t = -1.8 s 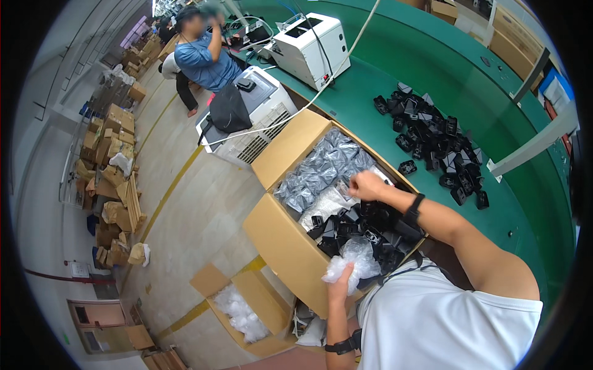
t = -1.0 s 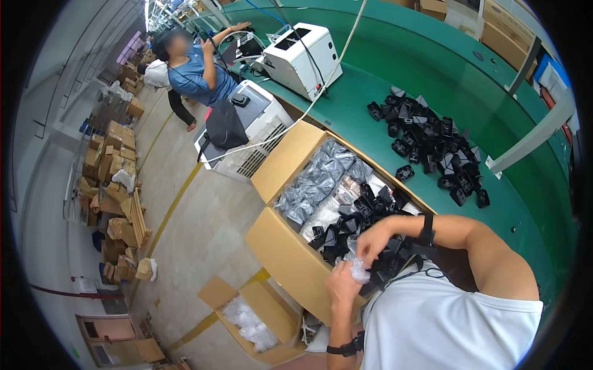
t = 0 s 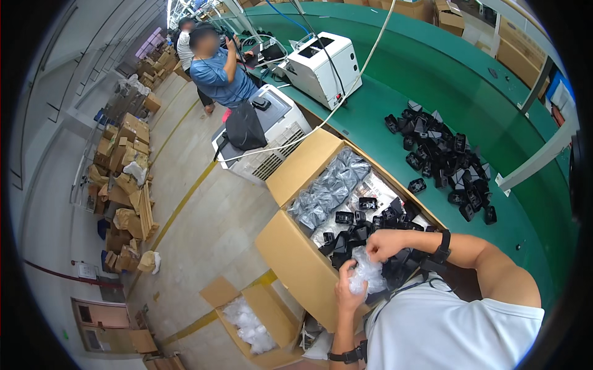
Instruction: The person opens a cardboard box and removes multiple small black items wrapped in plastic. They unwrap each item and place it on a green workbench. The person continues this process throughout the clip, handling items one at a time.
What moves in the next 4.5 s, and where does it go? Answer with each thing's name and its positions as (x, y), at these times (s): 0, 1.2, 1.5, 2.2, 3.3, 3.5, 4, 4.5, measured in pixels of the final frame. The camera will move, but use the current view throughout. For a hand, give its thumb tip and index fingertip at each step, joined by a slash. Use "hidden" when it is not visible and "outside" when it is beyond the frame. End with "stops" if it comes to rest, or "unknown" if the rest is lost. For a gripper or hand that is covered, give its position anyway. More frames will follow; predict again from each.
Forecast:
crumpled bundle of clear plastic bags: (367, 274) (350, 280) (357, 277) (360, 279) (358, 278) (359, 278) (360, 278) (375, 295)
small clear plastic bag: hidden (369, 242) (346, 259) hidden hidden hidden hidden hidden
small clear plastic bag: hidden hidden hidden (360, 172) (353, 202) (369, 209) (342, 266) hidden
left hand: (365, 280)/(354, 265) (348, 284)/(347, 280) (355, 279)/(346, 271) (359, 282)/(358, 277) (358, 281)/(354, 275) (358, 280)/(353, 273) (356, 280)/(352, 270) (378, 302)/(375, 287)
right hand: (373, 260)/(376, 261) (363, 231)/(371, 232) (357, 256)/(363, 248) (362, 182)/(375, 181) (361, 201)/(368, 206) (369, 210)/(373, 213) (353, 270)/(357, 269) (348, 191)/(356, 187)

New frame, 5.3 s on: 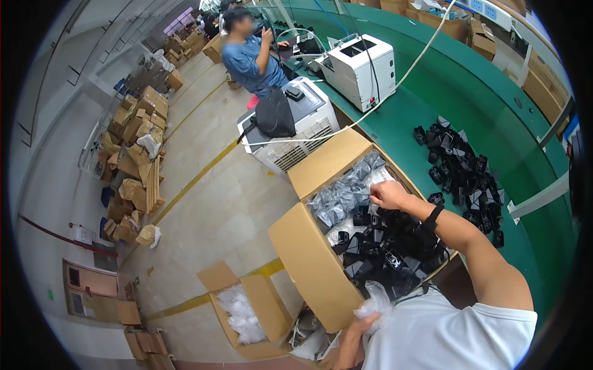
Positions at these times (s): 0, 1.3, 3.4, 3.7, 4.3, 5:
bunch of clear plastic part wrappers: (365, 198) (349, 206) (356, 200) (332, 212) (330, 212) (360, 219)
left hand: (377, 315)/(379, 307) (377, 310)/(381, 297) (377, 308)/(381, 296) (377, 306)/(381, 294) (375, 307)/(379, 295) (380, 305)/(385, 291)
right hand: (374, 199)/(375, 196) (348, 216)/(361, 203) (353, 187)/(353, 189) (341, 221)/(338, 213) (339, 220)/(338, 217) (370, 216)/(377, 212)

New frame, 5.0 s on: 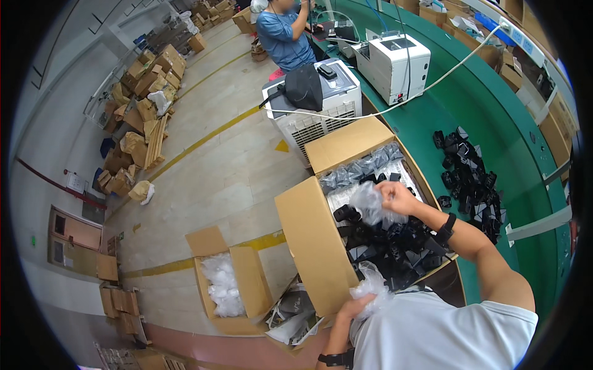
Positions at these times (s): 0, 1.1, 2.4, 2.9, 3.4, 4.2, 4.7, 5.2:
crumpled bundle of clear plastic bags: (370, 289) (358, 300) (363, 295) (360, 295) (348, 300) (342, 278) (352, 278) (354, 279)
bunch of clear plastic part wrappers: (372, 203) (337, 183) (375, 211) (347, 195) (327, 189) (387, 239) (395, 238) (394, 236)
left hand: (374, 296)/(380, 284) (362, 306)/(367, 296) (366, 300)/(371, 287) (364, 298)/(368, 284) (354, 302)/(358, 290) (343, 279)/(345, 266) (353, 278)/(354, 268) (356, 278)/(357, 268)
right hand: (383, 203)/(390, 200) (340, 189)/(342, 186) (365, 201)/(365, 201) (341, 188)/(345, 184) (333, 193)/(334, 191) (389, 237)/(391, 238) (410, 229)/(408, 225) (393, 244)/(392, 234)

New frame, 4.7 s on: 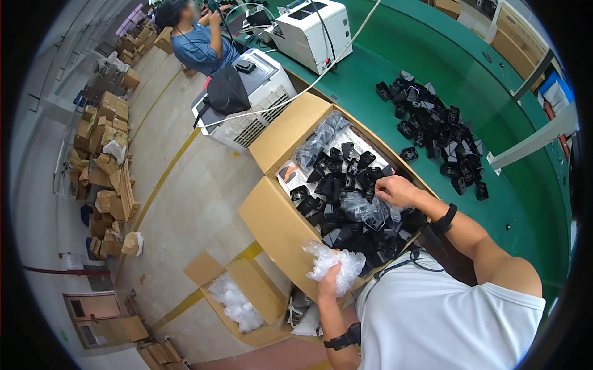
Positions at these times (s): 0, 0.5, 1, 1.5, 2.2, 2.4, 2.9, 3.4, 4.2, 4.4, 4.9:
crumpled bundle of clear plastic bags: (336, 265) (340, 264) (340, 265) (340, 262) (341, 253) (352, 238) (332, 242) (315, 229) (344, 231) (344, 222) (320, 215)
bunch of clear plastic part wrappers: (368, 210) (365, 208) (371, 222) (365, 219) hidden hidden hidden hidden hidden hidden hidden
left hand: (337, 265)/(335, 253) (341, 263)/(339, 253) (342, 264)/(340, 253) (341, 261)/(339, 250) (349, 246)/(337, 235) (356, 235)/(347, 225) (337, 225)/(333, 205) (295, 225)/(293, 197) (342, 216)/(335, 207) (336, 211)/(328, 194) (309, 208)/(312, 192)
right hand: (380, 195)/(377, 192) (367, 217)/(362, 207) (357, 208)/(355, 209) (365, 206)/(364, 201) (326, 222)/(321, 211) (330, 197)/(325, 199) (339, 269)/(316, 236) (305, 222)/(307, 215) (324, 210)/(315, 226) (326, 200)/(325, 205) (309, 193)/(306, 195)

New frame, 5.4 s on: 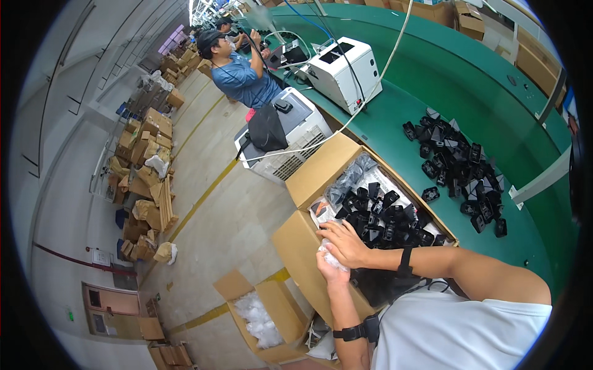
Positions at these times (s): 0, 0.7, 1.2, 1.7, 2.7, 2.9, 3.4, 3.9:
crumpled bundle of clear plastic bags: (333, 256) (343, 277) (342, 300) (342, 303) (346, 301) stops
several clear plastic part wrappers: (347, 181) (347, 181) (342, 185) (340, 192) (342, 205) (352, 198) (345, 203) (352, 186)
left hand: (322, 248)/(329, 230) (339, 268)/(341, 267) (341, 292)/(339, 290) (342, 295)/(341, 290) (340, 293)/(344, 291) (342, 291)/(346, 289) stops
right hand: (328, 247)/(322, 233) (341, 213)/(341, 209) (348, 199)/(356, 194) (343, 200)/(347, 200) (347, 212)/(349, 211) (357, 196)/(362, 193) (344, 211)/(344, 210) (363, 174)/(364, 174)

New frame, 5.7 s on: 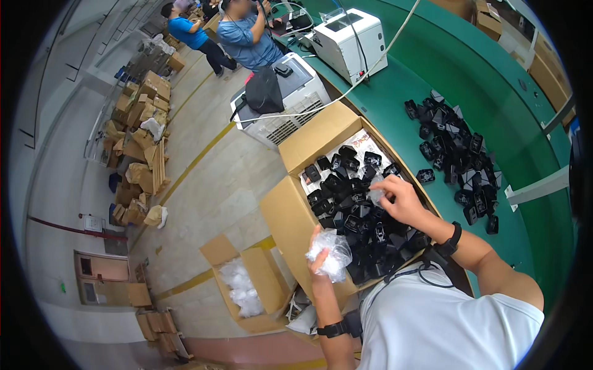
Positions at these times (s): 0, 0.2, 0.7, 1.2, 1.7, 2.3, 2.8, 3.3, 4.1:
crumpled bundle of clear plastic bags: (329, 253) (340, 255) (354, 250) (341, 233) (339, 236) (333, 222) (325, 237) (338, 219) (325, 222)
small clear plastic bag: (377, 190) (353, 210) (339, 216) (339, 216) hidden hidden hidden hidden hidden
left hand: (327, 246)/(323, 231) (337, 249)/(339, 241) (357, 237)/(360, 229) (335, 223)/(339, 214) (336, 228)/(330, 214) (328, 220)/(328, 218) (322, 235)/(321, 218) (345, 221)/(340, 212) (323, 224)/(321, 209)
right hand: (381, 200)/(374, 190) (360, 213)/(358, 197) (355, 213)/(352, 206) (347, 225)/(348, 224) (345, 230)/(346, 229) (343, 242)/(337, 230) (329, 235)/(329, 230) (347, 226)/(343, 221) (341, 231)/(337, 217)

